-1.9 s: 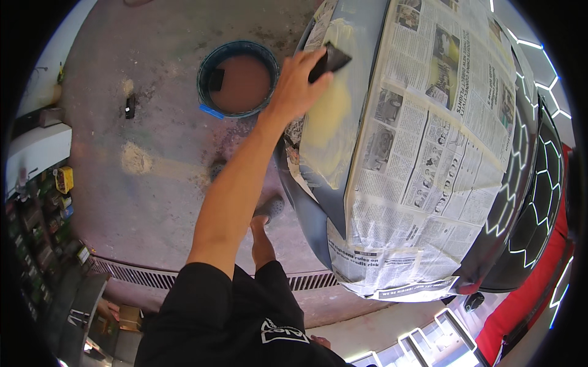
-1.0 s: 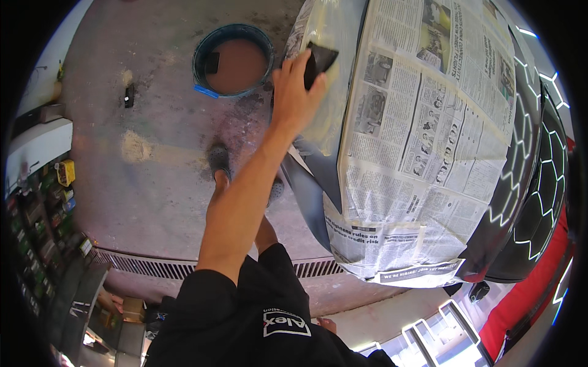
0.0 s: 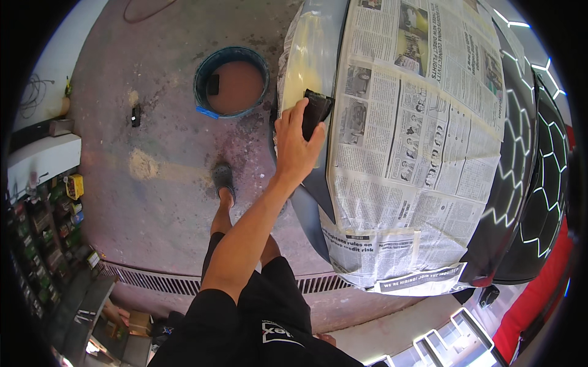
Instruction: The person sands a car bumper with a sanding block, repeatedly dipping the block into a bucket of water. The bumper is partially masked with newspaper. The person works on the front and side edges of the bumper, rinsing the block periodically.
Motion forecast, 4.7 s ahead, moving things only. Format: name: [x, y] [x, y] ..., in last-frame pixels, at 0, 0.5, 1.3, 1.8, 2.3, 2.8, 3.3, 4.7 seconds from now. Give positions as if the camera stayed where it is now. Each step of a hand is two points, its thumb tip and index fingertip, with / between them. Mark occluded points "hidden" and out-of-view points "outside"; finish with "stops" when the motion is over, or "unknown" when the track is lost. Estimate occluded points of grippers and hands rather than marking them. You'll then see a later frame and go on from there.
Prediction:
long black sanding block: [313, 112] [296, 106] [260, 87] [181, 78] [184, 120] [186, 136] [183, 128] [189, 85]
left hand: [321, 111]/[302, 86] [311, 111]/[297, 86] [309, 109]/[300, 84] [225, 104]/[220, 89] [219, 141]/[214, 124] [223, 156]/[218, 137] [219, 148]/[214, 131] [204, 81]/[210, 88]
right hand: [314, 334]/[317, 338] [319, 331]/[321, 335] [312, 264]/[317, 255] [290, 57]/[321, 31] [280, 89]/[310, 59] [276, 157]/[302, 127] [280, 78]/[309, 50] [220, 104]/[231, 108]

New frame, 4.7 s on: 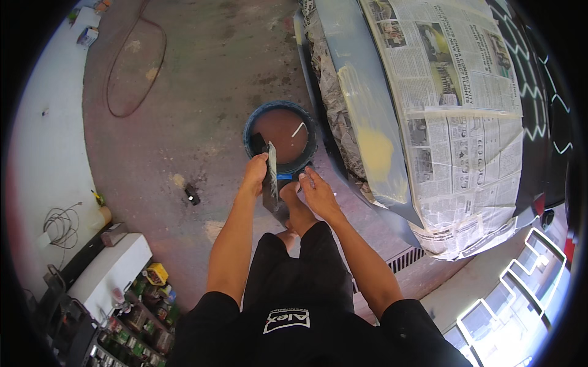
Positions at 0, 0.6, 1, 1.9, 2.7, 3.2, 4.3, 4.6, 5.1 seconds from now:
long black sanding block: [271, 176] [262, 137] [271, 128] [268, 150] [268, 150] hidden hidden hidden hidden
gray sandpaper sheet: hidden hidden hidden [287, 141] [282, 136] [270, 135] [260, 148] [262, 146] [276, 142]
left hand: [265, 154]/[272, 155] [270, 130]/[270, 127] [282, 131]/[285, 130] [278, 137]/[282, 136] [287, 118]/[293, 117] [269, 130]/[274, 126] [282, 131]/[291, 119] [288, 120]/[289, 118] [288, 113]/[285, 114]
right hand: [303, 177]/[308, 170] [294, 153]/[296, 156] [291, 149]/[298, 150] [288, 145]/[294, 149] [290, 143]/[297, 150] [275, 131]/[277, 132] [290, 135]/[295, 135] [294, 134]/[299, 134] [297, 141]/[304, 138]

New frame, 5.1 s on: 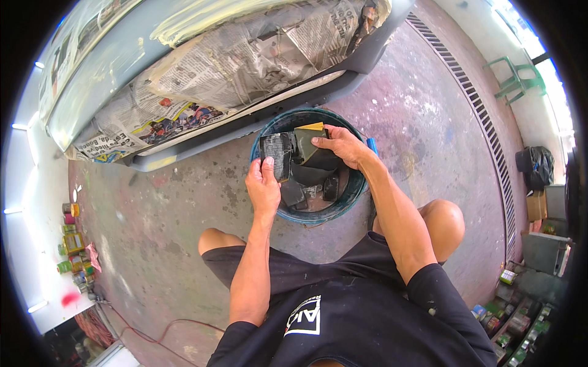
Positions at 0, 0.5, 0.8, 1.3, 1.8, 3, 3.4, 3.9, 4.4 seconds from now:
gray sandpaper sheet: [317, 167] [320, 168] [323, 176] [325, 189] stops
olive-backed sandpaper sheet: [310, 142] [312, 137] [301, 143] [272, 147] [290, 148] [299, 152] [293, 153] [300, 162] [293, 165]
worn black sandpaper piece: [276, 154] [290, 147] [296, 185] [296, 185] hidden hidden hidden hidden hidden
left hand: [269, 158]/[272, 163] [299, 154]/[286, 143] [287, 151]/[287, 148] [263, 155]/[256, 147] [286, 170]/[276, 144] [277, 162]/[290, 147] [281, 157]/[278, 147] [280, 162]/[280, 153] [306, 192]/[292, 183]
right hand: [312, 141]/[306, 133] [315, 134]/[308, 127] [316, 143]/[312, 130] [317, 160]/[311, 148] [306, 157]/[310, 154] [306, 124]/[310, 136] [309, 141]/[306, 131] [309, 140]/[306, 136] [294, 141]/[298, 140]

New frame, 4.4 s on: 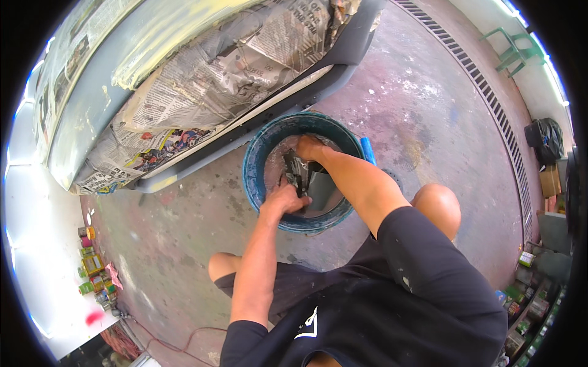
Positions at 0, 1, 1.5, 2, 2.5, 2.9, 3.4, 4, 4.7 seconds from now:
curled olive-backed sandpaper sheet: hidden [325, 174] [315, 147] [314, 157] [311, 165] [305, 166] [293, 168] [287, 168] [288, 167]
rolled olive sandpaper piece: hidden hidden [321, 149] [324, 163] [321, 168] [321, 175] [313, 164] [302, 211] [302, 211]
worn black sandpaper piece: hidden [326, 196] [291, 168] [257, 172] [295, 176] [275, 180] hidden hidden hidden
left hand: [309, 198]/[294, 189] [287, 165]/[281, 156] [284, 171]/[288, 162] [250, 170]/[256, 176] [299, 171]/[291, 166] [304, 168]/[308, 165] [289, 169]/[295, 165] [284, 165]/[287, 163] [280, 164]/[281, 163]
right hand: [293, 144]/[298, 142] [322, 182]/[324, 171] [309, 158]/[303, 150] [312, 172]/[303, 166] [300, 153]/[295, 160] [295, 161]/[293, 167] [291, 165]/[294, 165] [287, 160]/[290, 163] [283, 157]/[287, 165]

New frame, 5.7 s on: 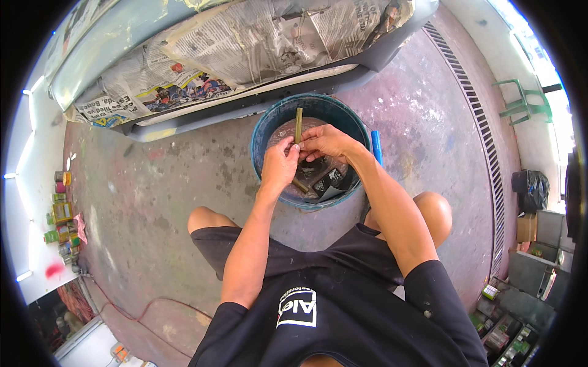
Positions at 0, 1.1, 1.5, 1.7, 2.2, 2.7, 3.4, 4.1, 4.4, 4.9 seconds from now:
curled olive-backed sandpaper sheet: [299, 130] [311, 133] [312, 131] [306, 131] [293, 119] [300, 137] [294, 131] [303, 146] [293, 168] [306, 152]
left hand: [296, 146]/[293, 138] [307, 132]/[313, 133] [305, 130]/[310, 134] [289, 130]/[296, 131] [259, 134]/[261, 126] [268, 161]/[265, 150] [283, 144]/[268, 126] [296, 149]/[299, 147] [289, 153]/[285, 151] [312, 150]/[315, 140]
right hand: [300, 146]/[296, 146] [306, 119]/[311, 126] [290, 121]/[295, 129] [295, 124]/[306, 132] [325, 118]/[317, 121] [349, 135]/[328, 122] [313, 131]/[310, 119] [301, 151]/[303, 147] [297, 156]/[301, 153] [312, 139]/[305, 143]

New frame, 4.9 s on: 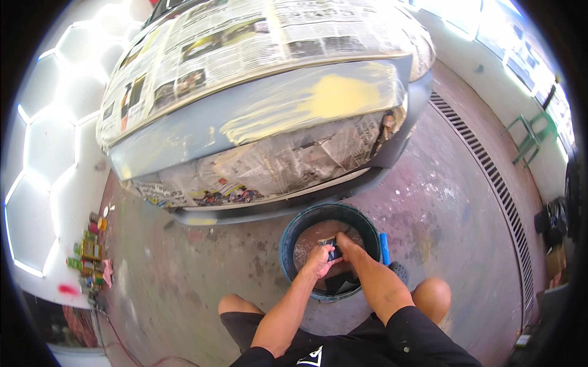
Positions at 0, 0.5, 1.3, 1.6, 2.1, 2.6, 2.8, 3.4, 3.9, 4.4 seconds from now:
curled olive-backed sandpaper sheet: [330, 249] [304, 244] [297, 92] [235, 110] [290, 92] [268, 98] [181, 127] [175, 136] [195, 125] [159, 138]
left hand: [334, 248]/[337, 239] [309, 246]/[307, 226] [312, 115]/[300, 80] [257, 113]/[233, 85] [307, 106]/[294, 73] [287, 109]/[273, 77] [219, 116]/[198, 95] [198, 122]/[179, 108] [242, 109]/[217, 90] [186, 118]/[167, 111]
right hand: [335, 237]/[330, 241] [336, 240]/[341, 239] [333, 242]/[332, 241] [332, 242]/[332, 241] [328, 242]/[328, 243] [331, 241]/[332, 241] [331, 242]/[332, 243] [331, 236]/[338, 236] [334, 251]/[342, 249] [332, 238]/[340, 238]

